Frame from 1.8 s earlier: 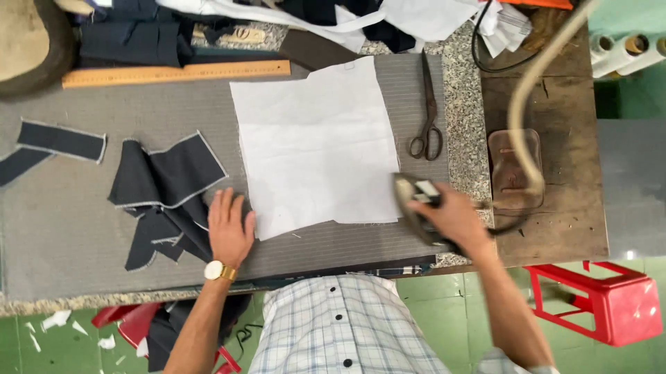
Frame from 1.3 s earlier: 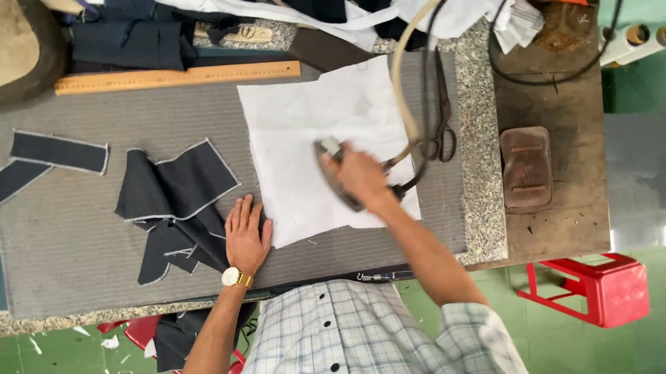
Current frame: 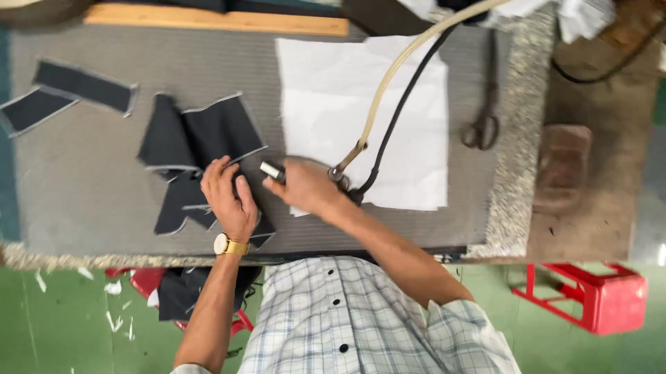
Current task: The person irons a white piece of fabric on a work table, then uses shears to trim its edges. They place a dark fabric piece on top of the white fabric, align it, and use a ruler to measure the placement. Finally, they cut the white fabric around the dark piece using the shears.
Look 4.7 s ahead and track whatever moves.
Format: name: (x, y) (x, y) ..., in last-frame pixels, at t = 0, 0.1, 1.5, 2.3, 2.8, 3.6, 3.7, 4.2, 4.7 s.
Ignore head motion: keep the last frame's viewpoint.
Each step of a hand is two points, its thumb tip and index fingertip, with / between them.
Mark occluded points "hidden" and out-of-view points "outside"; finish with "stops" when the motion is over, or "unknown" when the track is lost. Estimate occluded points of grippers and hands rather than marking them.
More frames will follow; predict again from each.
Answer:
steam iron: (304, 183) (316, 183) (385, 131) (364, 172) (338, 174) (583, 217) (611, 203) (592, 165) (601, 160)
left hand: (243, 178)/(240, 166) (265, 174)/(264, 165) (319, 201)/(315, 187) (247, 181)/(247, 174) (284, 175)/(286, 167) (367, 234)/(361, 228) (374, 241)/(370, 236) (374, 229)/(352, 217) (399, 230)/(383, 220)
right hand: (267, 176)/(288, 179) (285, 177)/(302, 179) (368, 96)/(380, 106) (329, 176)/(339, 162) (305, 158)/(317, 153) (577, 189)/(590, 204) (606, 175)/(616, 192) (603, 134)/(627, 133) (496, 129)/(494, 118)

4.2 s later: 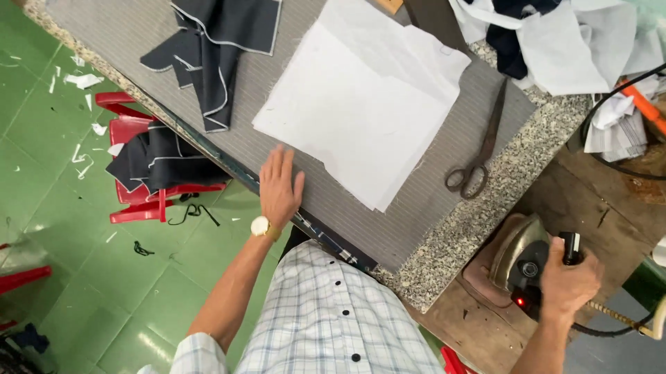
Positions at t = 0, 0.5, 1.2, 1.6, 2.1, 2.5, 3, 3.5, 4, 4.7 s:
large metal shears: (482, 154) (485, 153) (493, 162) (498, 170) (483, 204) (461, 219) (465, 174) (427, 92) (429, 95) (430, 101)
left hand: (303, 173)/(292, 149) (326, 196)/(319, 177) (303, 149)/(281, 123) (311, 131)/(291, 104) (407, 164)/(402, 129) (411, 160)/(406, 125) (331, 103)/(315, 75) (332, 84)/(325, 55) (335, 81)/(327, 51) (339, 86)/(328, 56)
right hand: (557, 238)/(580, 252) (466, 169)/(471, 162) (477, 194)/(486, 172) (477, 194)/(501, 180) (481, 233)/(474, 220) (465, 254)/(468, 230) (457, 203)/(470, 189) (422, 121)/(440, 102) (422, 122)/(442, 99) (422, 130)/(444, 108)

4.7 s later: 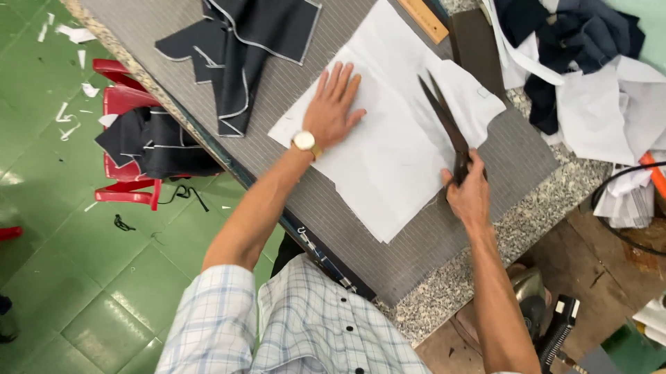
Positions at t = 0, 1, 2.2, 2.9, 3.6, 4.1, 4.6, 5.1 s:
large metal shears: (455, 138) (456, 282) (424, 257) (423, 254) (392, 224) (371, 206) (351, 193) (332, 179)
narrow white fabric strip: hidden hidden hidden (380, 228) (355, 219) (349, 216) (340, 212) (330, 203)
left hand: (367, 111)/(359, 75) (365, 249)/(363, 237) (389, 232)/(385, 241) (384, 233)/(383, 242) (376, 239)/(375, 247) (374, 242)/(374, 246) (374, 244)/(372, 245) (373, 243)/(371, 242)
right hand: (444, 171)/(470, 152) (482, 321)/(465, 302) (447, 294)/(441, 271) (445, 288)/(441, 269) (410, 253)/(406, 245) (383, 229)/(383, 225) (360, 214)/(361, 214) (339, 202)/(343, 204)

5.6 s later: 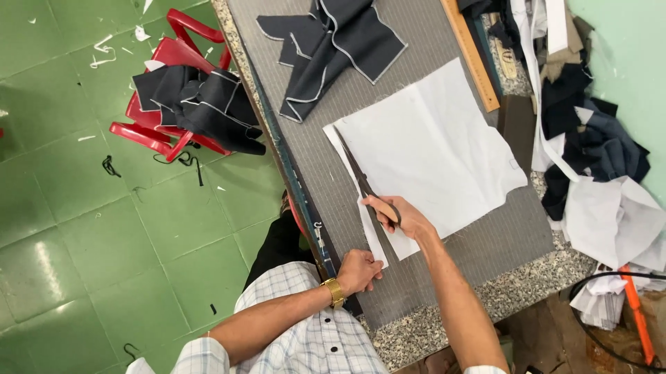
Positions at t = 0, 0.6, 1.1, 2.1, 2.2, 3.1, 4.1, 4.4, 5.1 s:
large metal shears: (362, 181) (446, 232) (491, 270) (485, 262) stops
narrow white fabric strip: (360, 199) (235, 219) (154, 238) hidden hidden hidden hidden hidden hidden
dark fabric panel with chalk mark: (359, 36) (359, 36) (359, 36) (435, 90) (421, 145) (424, 179) (433, 160) (449, 150) (418, 161)
left hand: (381, 265)/(377, 264) (192, 266)/(185, 275) (263, 108)/(263, 106) (427, 64)/(437, 62) (447, 120)/(457, 128) (388, 115)/(393, 119) (383, 103)/(396, 107) (384, 94)/(395, 98) (372, 105)/(379, 106)
right hand: (367, 197)/(365, 208) (430, 269)/(431, 255) (463, 279)/(469, 289) (437, 213)/(434, 201) (448, 215)/(437, 194) (468, 222)/(471, 225) (463, 228)/(472, 213) (465, 233)/(474, 220) (422, 235)/(433, 219)

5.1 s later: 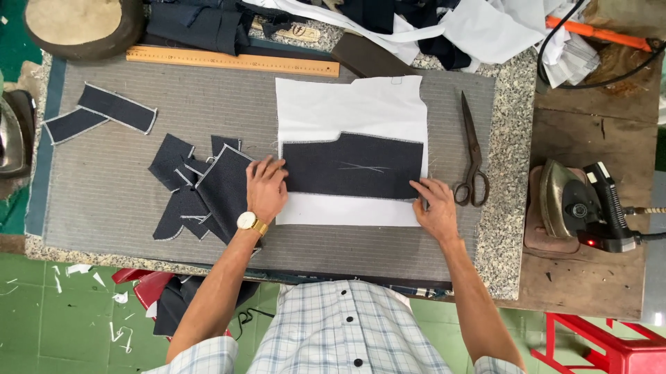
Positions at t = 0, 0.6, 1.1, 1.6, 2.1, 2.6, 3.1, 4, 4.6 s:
left hand: (282, 180)/(286, 175) (335, 159)/(340, 140) (307, 154)/(306, 141) (309, 151)/(304, 148) (302, 162)/(288, 152) (296, 175)/(290, 166) (299, 176)/(294, 169) (294, 180)/(285, 170) (294, 181)/(285, 171)
right hand: (418, 198)/(410, 182) (415, 201)/(408, 183) (417, 178)/(412, 166) stops

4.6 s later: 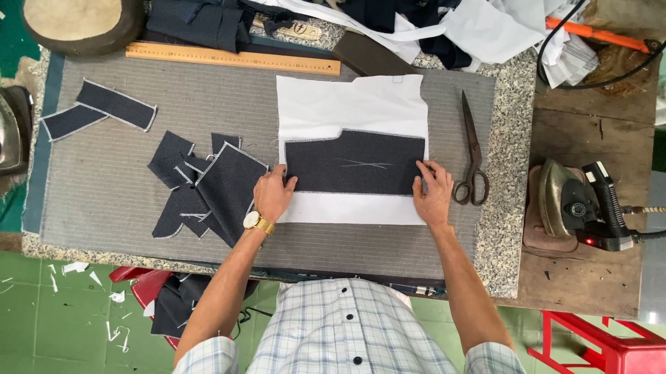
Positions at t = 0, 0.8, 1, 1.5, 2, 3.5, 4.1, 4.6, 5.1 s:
left hand: (294, 179)/(286, 169) (293, 180)/(285, 171) (292, 180)/(284, 174) (290, 178)/(283, 180) (281, 207)/(281, 201) (291, 219)/(290, 214) (293, 204)/(290, 205) (294, 191)/(287, 193) (295, 211)/(288, 210)
right hand: (417, 177)/(416, 162) (418, 177)/(416, 162) (418, 177)/(416, 162) (421, 182)/(421, 164) (430, 228)/(428, 220) (408, 217)/(411, 215) (414, 202)/(415, 195) (417, 196)/(421, 187) (417, 210)/(415, 207)

